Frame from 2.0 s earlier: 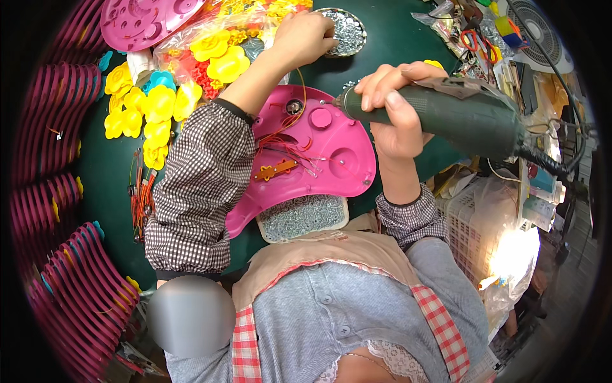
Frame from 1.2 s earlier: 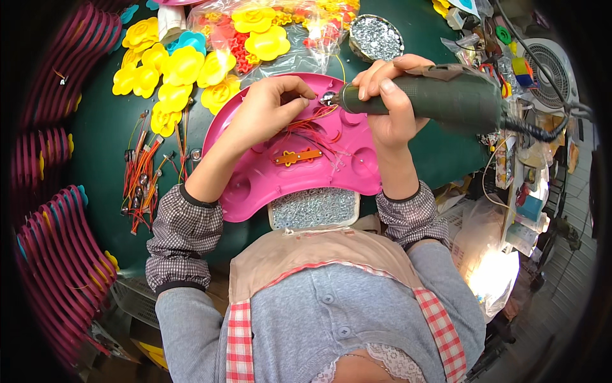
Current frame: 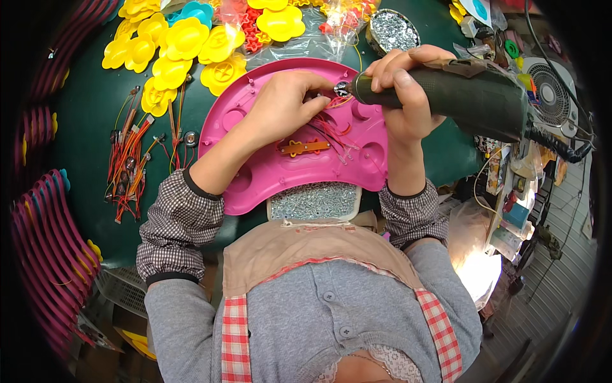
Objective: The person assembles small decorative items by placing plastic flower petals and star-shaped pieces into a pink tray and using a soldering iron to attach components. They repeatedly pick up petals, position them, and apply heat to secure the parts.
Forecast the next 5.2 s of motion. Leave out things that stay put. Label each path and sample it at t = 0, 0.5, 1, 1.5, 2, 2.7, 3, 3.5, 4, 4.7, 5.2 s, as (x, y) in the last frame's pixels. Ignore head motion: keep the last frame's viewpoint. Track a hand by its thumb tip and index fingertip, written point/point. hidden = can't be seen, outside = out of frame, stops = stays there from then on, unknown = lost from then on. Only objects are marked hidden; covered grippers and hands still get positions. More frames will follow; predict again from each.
dark green electric screwdriver: (449, 96) (475, 110) (542, 161) (523, 178) (495, 128) (473, 104) (468, 76) (473, 97) (512, 140) (504, 84) (504, 84)
red and yellow wire harness: (327, 123) (330, 121) (336, 129) (330, 126) (338, 133) (335, 128) (336, 128) (329, 123) (326, 125) (314, 126) (329, 119)
left hand: (323, 101)/(330, 88) (328, 99)/(331, 83) (345, 132)/(347, 119) (341, 79)/(352, 64) (327, 124)/(355, 114) (333, 97)/(332, 84) (333, 97)/(330, 88) (334, 93)/(328, 87) (374, 218)/(380, 208) (322, 173)/(319, 163) (403, 69)/(401, 39)
right hand: (394, 72)/(414, 45) (446, 91)/(463, 57) (483, 169)/(510, 132) (478, 143)/(503, 118) (441, 100)/(458, 71) (427, 75)/(442, 54) (416, 56)/(423, 39) (416, 70)/(424, 51) (486, 110)/(500, 109) (338, 162)/(339, 154) (356, 159)/(348, 151)

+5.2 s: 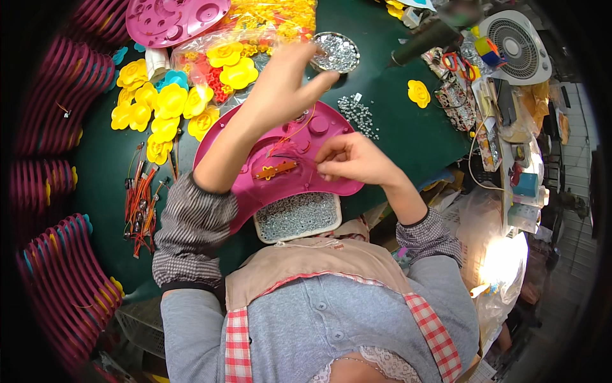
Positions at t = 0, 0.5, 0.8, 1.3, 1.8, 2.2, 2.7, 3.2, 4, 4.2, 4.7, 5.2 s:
pink crescent tray with wiring: (279, 156) (279, 156) (279, 156) (279, 156) (279, 156) (279, 156) (279, 156) (270, 159) (85, 215) (94, 210) (89, 172) (90, 177)
red and yellow wire harness: (289, 142) (282, 142) (273, 142) (273, 141) (273, 140) (281, 141) (285, 143) (282, 141) (82, 212) (91, 205) (90, 168) (89, 170)
yellow plastic flower: hidden hidden hidden hidden hidden hidden hidden hidden hidden hidden (173, 123) (168, 102)
left hand: (327, 78)/(318, 55) (267, 172)/(269, 167) (243, 186)/(240, 182) (246, 156)/(238, 152) (248, 146)/(243, 143) (246, 152)/(244, 147) (262, 203)/(255, 184) (260, 231)/(253, 217) (115, 242)/(110, 244) (121, 237)/(116, 238) (107, 201)/(98, 200) (173, 118)/(166, 101)
right hand: (320, 169)/(314, 165) (322, 152)/(313, 147) (285, 117)/(282, 112) (274, 120)/(269, 117) (277, 131)/(269, 125) (317, 135)/(313, 131) (309, 132)/(303, 128) (301, 131)/(291, 126) (378, 94)/(372, 86) (378, 97)/(372, 89) (365, 102)/(361, 95) (319, 28)/(320, 17)

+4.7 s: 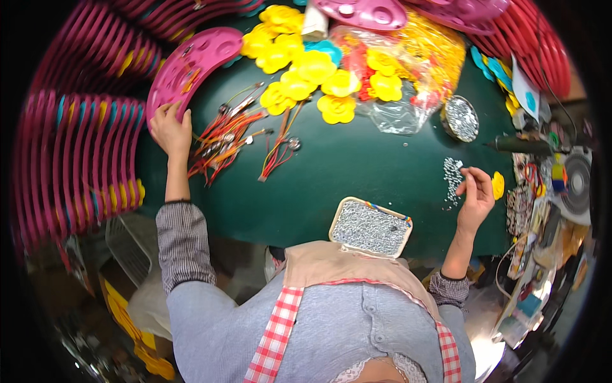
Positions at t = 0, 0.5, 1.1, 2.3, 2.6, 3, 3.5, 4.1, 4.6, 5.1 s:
pink crescent tray with star holes: (361, 11) (361, 11) (361, 11) (361, 11) (361, 11) (361, 11) (361, 11) (346, 27) (374, 121) (360, 143)
yellow plastic flower: (297, 84) (305, 64) (288, 148) (316, 150) (302, 120) (306, 175) (320, 179) stops
blue plastic flower: hidden hidden hidden (459, 68) (484, 85) (405, 176) (401, 177) (401, 177) (401, 177) hidden
left hand: (188, 108)/(180, 102) (307, 81)/(309, 62) (288, 153)/(290, 146) (308, 159)/(307, 153) (293, 128)/(293, 123) (294, 171)/(293, 161) (340, 138)/(347, 116) (339, 81)/(328, 58) (285, 129)/(284, 106) (281, 147)/(281, 125)
right hand: (468, 174)/(468, 167) (462, 93)/(466, 85) (489, 65)/(506, 73) (456, 74)/(467, 71) (480, 95)/(488, 94) (416, 195)/(419, 181) (450, 97)/(463, 84) (379, 77)/(383, 67) (440, 163)/(439, 143) (408, 179)/(426, 156)

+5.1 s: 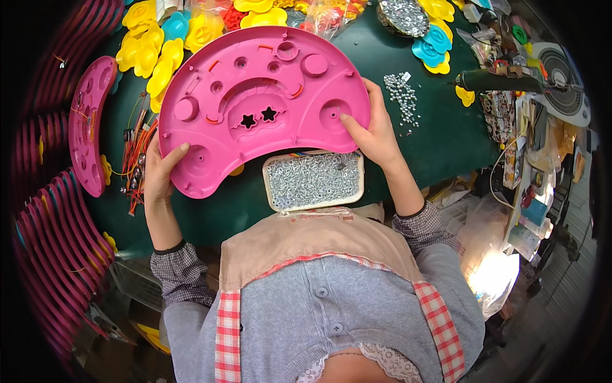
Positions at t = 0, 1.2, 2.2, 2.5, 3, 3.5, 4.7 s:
pink crescent tray with star holes: (260, 101) (283, 108) (288, 105) stops
small red star piece: hidden hidden hidden (314, 25) (321, 55) (301, 119) (302, 118)
left hand: (186, 145)/(181, 120) (221, 157)/(204, 130) (261, 110)/(258, 82) (240, 42)/(241, 33) (237, 43)/(239, 34) (247, 38)/(247, 29) (272, 129)/(280, 120)
right hand: (342, 115)/(356, 80) (376, 120)/(384, 87) (321, 26)/(319, 17) (314, 25)/(308, 14) (325, 65)/(322, 49) (312, 123)/(310, 117) (332, 194)/(333, 191)

